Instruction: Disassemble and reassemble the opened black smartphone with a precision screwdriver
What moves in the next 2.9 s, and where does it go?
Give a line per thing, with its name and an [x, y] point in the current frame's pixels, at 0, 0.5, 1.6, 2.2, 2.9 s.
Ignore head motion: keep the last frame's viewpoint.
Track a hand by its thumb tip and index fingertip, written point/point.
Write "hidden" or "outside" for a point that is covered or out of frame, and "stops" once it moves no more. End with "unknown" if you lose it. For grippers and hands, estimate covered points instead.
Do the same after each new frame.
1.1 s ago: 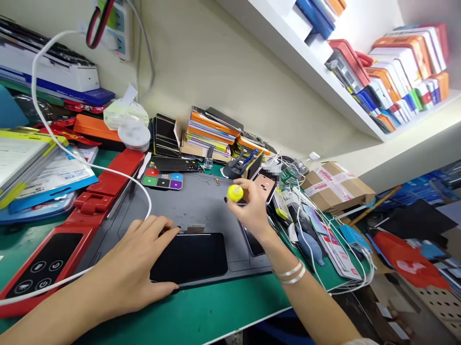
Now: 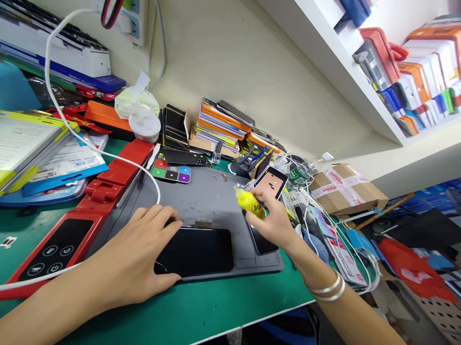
black smartphone: [194, 252] [194, 253] [199, 252] [202, 254] [209, 256]
yellow squeeze bottle: [250, 203] [226, 179] stops
left hand: [172, 263]/[183, 232] [169, 262]/[185, 233] [180, 261]/[190, 233] [184, 257]/[190, 239] [184, 263]/[188, 244]
right hand: [246, 210]/[245, 196] [231, 193]/[234, 185] [222, 226]/[226, 242] [216, 234]/[224, 245] [215, 239]/[224, 243]

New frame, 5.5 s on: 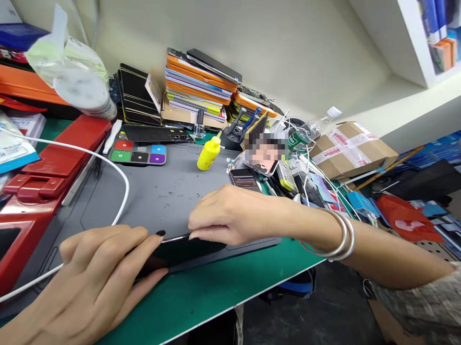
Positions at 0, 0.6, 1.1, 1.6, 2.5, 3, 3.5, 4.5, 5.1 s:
black smartphone: [181, 251] [183, 253] hidden hidden [177, 255] [188, 261] [201, 262] [195, 265] [193, 263]
metal razor blade: hidden [194, 235] [192, 235] [191, 228] [176, 238] [190, 239] [198, 242] stops
right hand: [190, 238]/[207, 242] [193, 243]/[213, 242] [190, 243]/[217, 237] [190, 237]/[215, 233] [179, 241]/[194, 242] [255, 234]/[254, 225] [248, 168]/[240, 164] [224, 242]/[226, 250] [223, 243]/[220, 246]

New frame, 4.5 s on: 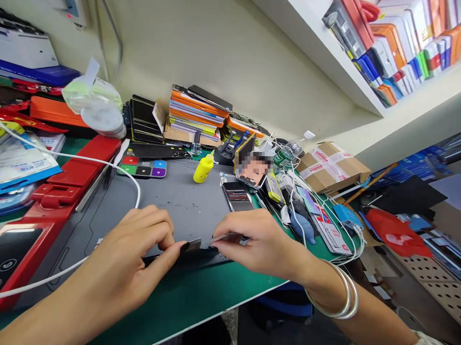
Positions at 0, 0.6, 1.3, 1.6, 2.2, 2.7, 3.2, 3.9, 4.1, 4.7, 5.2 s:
black smartphone: [189, 258] [187, 257] [185, 258] [183, 258] [181, 261] [174, 262] [168, 256] [171, 252] [171, 251] [170, 242] [163, 236]
yellow squeeze bottle: [204, 169] [204, 169] [204, 169] [204, 169] [204, 169] [204, 169] [204, 169] [204, 169] [204, 169] [205, 167] [226, 208]
metal razor blade: [192, 245] [194, 244] [196, 244] [195, 243] [185, 237] [182, 239] [149, 194] [159, 189] stops
thin clear plastic pry card: [227, 237] [222, 240] [211, 245] [205, 244] [205, 242] [195, 240] [188, 234] [193, 234] [191, 231] [188, 208] [180, 198]
left hand: [176, 236]/[161, 260] [176, 237]/[164, 256] [176, 239]/[161, 261] [177, 239]/[161, 260] [164, 240]/[171, 249] [163, 238]/[172, 245] [155, 204]/[155, 202] [150, 255]/[154, 241] [150, 253]/[153, 237] [158, 225]/[160, 213] [152, 203]/[160, 202]
right hand: [213, 239]/[215, 245] [212, 240]/[210, 243] [206, 243]/[205, 248] [199, 248]/[204, 254] [195, 245]/[203, 253] [190, 244]/[192, 249] [186, 238]/[195, 243] [183, 241]/[192, 246] [184, 240]/[189, 246] [200, 168]/[209, 164] [220, 216]/[219, 201]

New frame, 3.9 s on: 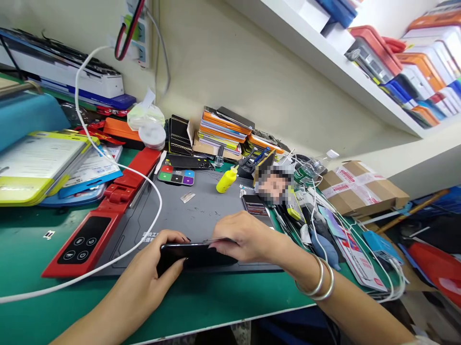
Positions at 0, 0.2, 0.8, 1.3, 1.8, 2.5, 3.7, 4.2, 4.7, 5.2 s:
black smartphone: [198, 255] [198, 254] [201, 245] [195, 239] [195, 240] [199, 242] [206, 241] [206, 240] [205, 239] [206, 244]
yellow squeeze bottle: [227, 180] [227, 180] [229, 180] [249, 220] [246, 223] [231, 183] stops
thin clear plastic pry card: [220, 241] [219, 238] [217, 216] [210, 207] [211, 207] [210, 213] [205, 218] [201, 218] [214, 223] [186, 222]
left hand: [183, 254]/[184, 242] [182, 252]/[184, 239] [194, 228]/[193, 218] [189, 209]/[191, 208] [187, 206]/[192, 212] [193, 220]/[191, 220] [195, 231]/[201, 224] [195, 231]/[198, 227] [196, 231]/[200, 229] [194, 232]/[196, 227]
right hand: [212, 245]/[218, 251] [212, 245]/[216, 250] [224, 181]/[232, 178] [243, 227]/[242, 213] [240, 232]/[239, 217] [232, 194]/[240, 191] [191, 219]/[214, 228] [188, 219]/[212, 224] [203, 228]/[225, 229] [176, 221]/[191, 230]

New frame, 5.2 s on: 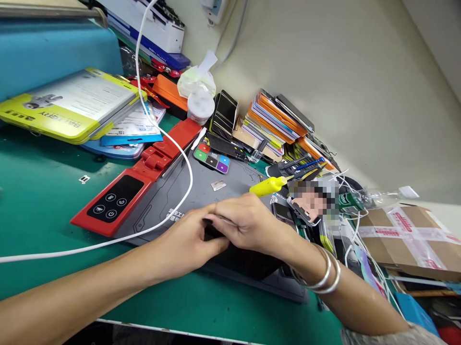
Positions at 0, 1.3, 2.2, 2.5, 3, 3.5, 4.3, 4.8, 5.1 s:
black smartphone: [238, 254] [304, 251] [317, 251] [320, 257] [315, 256] [306, 251] [266, 231] [225, 217] [224, 236]
thin clear plastic pry card: [222, 219] [334, 244] [339, 248] [342, 252] [333, 252] [302, 262] [265, 273] [267, 260] [277, 261]
left hand: [226, 234]/[229, 228] [307, 248]/[333, 219] [301, 249]/[334, 235] [303, 253]/[337, 241] [302, 257]/[336, 236] [325, 255]/[309, 233] [298, 207]/[286, 198] [226, 175]/[215, 186] [212, 202]/[220, 190]
right hand: [212, 215]/[224, 231] [343, 248]/[338, 281] [365, 256]/[331, 267] [373, 262]/[334, 269] [353, 278]/[313, 273] [284, 274]/[278, 280] [251, 260]/[258, 286] [255, 254]/[274, 278] [257, 257]/[286, 272]

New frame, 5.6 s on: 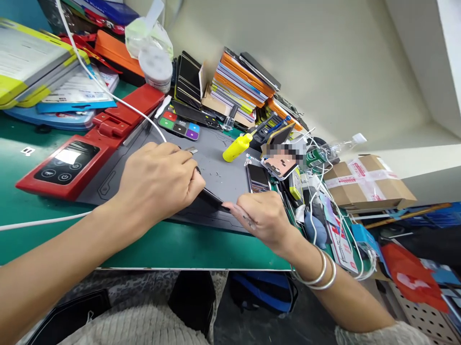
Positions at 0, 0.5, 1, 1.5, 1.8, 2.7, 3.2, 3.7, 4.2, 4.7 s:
black smartphone: [205, 196] [214, 190] [214, 190] [215, 194] [209, 192] [215, 193] [218, 187] [218, 186] [218, 185] [219, 181]
thin clear plastic pry card: [241, 212] [251, 193] [256, 195] [240, 208] [234, 207] [232, 193] [250, 186] [262, 193] [276, 186] [282, 188]
left hand: [196, 168]/[189, 178] [207, 154]/[195, 167] [206, 156]/[192, 172] [203, 161]/[190, 175] [210, 182]/[200, 170] [228, 219]/[238, 209] [217, 208]/[230, 202] unknown
right hand: [224, 201]/[246, 218] [239, 197]/[253, 211] [239, 198]/[248, 211] [222, 210]/[227, 222] [221, 211]/[225, 219] [220, 184]/[252, 186] [237, 181]/[268, 189] [238, 184]/[272, 190] [252, 171]/[277, 191] [271, 170]/[260, 198]

